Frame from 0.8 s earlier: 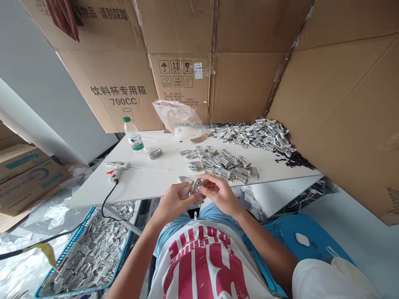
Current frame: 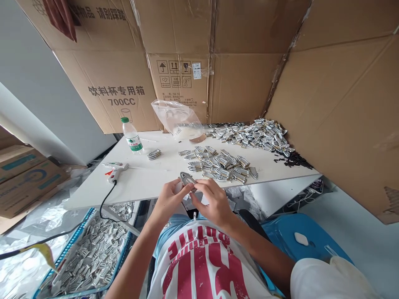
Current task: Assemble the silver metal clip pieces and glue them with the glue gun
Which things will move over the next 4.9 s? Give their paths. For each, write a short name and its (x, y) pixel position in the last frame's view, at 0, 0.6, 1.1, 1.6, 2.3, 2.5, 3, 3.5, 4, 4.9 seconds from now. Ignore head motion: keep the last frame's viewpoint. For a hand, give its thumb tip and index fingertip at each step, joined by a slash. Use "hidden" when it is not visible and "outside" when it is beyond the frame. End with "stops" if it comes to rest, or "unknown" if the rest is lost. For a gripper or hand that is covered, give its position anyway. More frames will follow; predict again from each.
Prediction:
silver metal clip: (188, 180) (187, 181) (195, 179) (197, 181) (197, 178) stops
left hand: (197, 182)/(192, 190) (193, 184)/(191, 189) (187, 180)/(184, 187) (184, 190)/(179, 185) (182, 183)/(182, 181) (178, 182)/(182, 182) (180, 177)/(185, 183) (183, 177)/(182, 185) (181, 174)/(179, 186) (186, 177)/(187, 192)
right hand: (193, 194)/(190, 188) (196, 194)/(187, 190) (199, 186)/(197, 186) (198, 187)/(199, 189) (198, 184)/(196, 183) (201, 181)/(199, 180) (239, 147)/(241, 146) unknown

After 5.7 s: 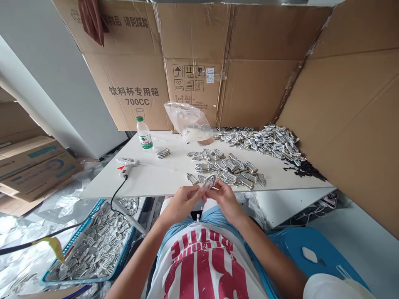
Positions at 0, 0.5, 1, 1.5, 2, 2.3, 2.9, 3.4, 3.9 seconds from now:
silver metal clip: (209, 182) (208, 184) (207, 184) (205, 183) stops
left hand: (206, 188)/(204, 203) (209, 187)/(206, 204) (208, 186)/(195, 204) (205, 186)/(188, 197) (206, 188)/(194, 196) (204, 189)/(199, 195) (203, 187)/(196, 197) (204, 190)/(200, 193) (205, 189)/(200, 193)

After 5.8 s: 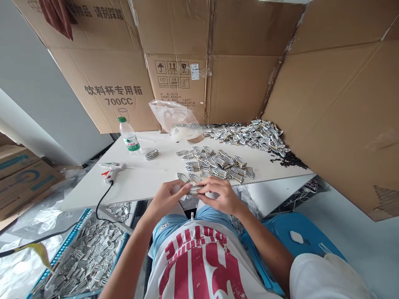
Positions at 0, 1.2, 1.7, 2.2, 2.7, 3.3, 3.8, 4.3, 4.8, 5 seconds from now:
silver metal clip: (195, 189) (198, 180) (195, 179) (191, 179) (191, 179) (191, 179) (191, 179) (191, 179) hidden hidden
silver metal clip: hidden hidden hidden hidden hidden (231, 148) (201, 185) (197, 187) stops
left hand: (193, 185)/(187, 193) (166, 176)/(171, 185) (168, 180)/(172, 186) (175, 178)/(182, 185) (180, 179)/(187, 187) (185, 183)/(191, 189) (189, 187)/(186, 195) (197, 189)/(187, 201) (194, 190)/(183, 200) (193, 189)/(184, 199)
right hand: (198, 196)/(197, 197) (197, 179)/(197, 182) (195, 179)/(196, 180) (237, 152)/(237, 151) (236, 146)/(239, 143) (232, 155)/(234, 153) (198, 187)/(201, 177) (195, 190)/(195, 182) (198, 190)/(190, 183) (198, 188)/(190, 182)

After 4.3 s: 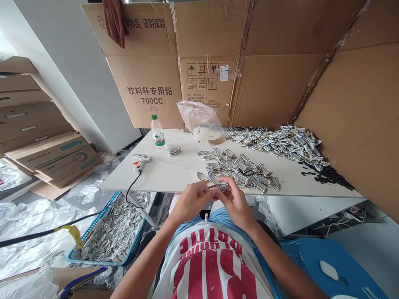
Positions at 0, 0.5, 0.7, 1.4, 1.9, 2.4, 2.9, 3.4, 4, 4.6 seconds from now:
silver metal clip: (219, 187) (216, 187) (216, 185) (217, 184) (216, 186) (216, 186) (218, 187) (210, 181) (212, 189) (210, 184)
left hand: (218, 189)/(207, 199) (214, 189)/(203, 197) (214, 188)/(203, 196) (212, 187)/(203, 195) (213, 188)/(203, 195) (212, 189)/(203, 194) (216, 193)/(207, 196) (216, 186)/(206, 195) (215, 190)/(210, 196) (209, 182)/(203, 188)
right hand: (216, 189)/(217, 181) (219, 190)/(211, 182) (220, 188)/(211, 181) (220, 188)/(212, 181) (219, 189)/(211, 181) (219, 189)/(211, 182) (220, 189)/(215, 185) (214, 193)/(211, 181) (219, 194)/(212, 184) (215, 191)/(213, 191)

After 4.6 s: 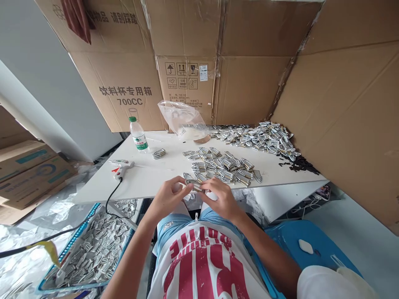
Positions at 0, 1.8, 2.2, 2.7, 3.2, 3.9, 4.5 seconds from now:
silver metal clip: (195, 185) (200, 177) stops
silver metal clip: hidden hidden (249, 145) (245, 154) (217, 178) (211, 183) (211, 186)
left hand: (194, 184)/(189, 190) (179, 177)/(187, 178) (177, 177)/(186, 177) (186, 181)/(188, 186) (199, 190)/(186, 201) (192, 183)/(182, 199) (200, 189)/(188, 205)

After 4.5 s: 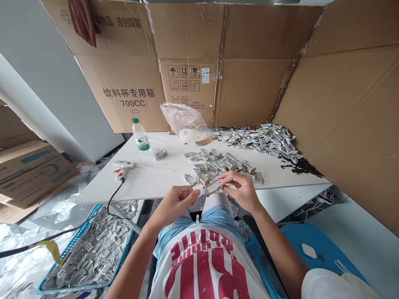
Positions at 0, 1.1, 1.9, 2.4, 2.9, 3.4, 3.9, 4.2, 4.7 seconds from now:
silver metal clip: (213, 188) (207, 192) (202, 198) (194, 187) (191, 189) (209, 177) (212, 178) (208, 180) (206, 179)
left hand: (202, 190)/(190, 206) (204, 193)/(191, 206) (205, 198)/(188, 207) (200, 185)/(191, 200) (198, 188)/(195, 195) (197, 184)/(193, 193) (190, 180)/(186, 191) stops
right hand: (221, 185)/(220, 188) (215, 192)/(208, 201) (211, 193)/(207, 197) (197, 204)/(196, 195) (204, 202)/(196, 193) (214, 184)/(212, 181) (209, 178)/(210, 179) (204, 178)/(206, 180) (202, 180)/(205, 178)

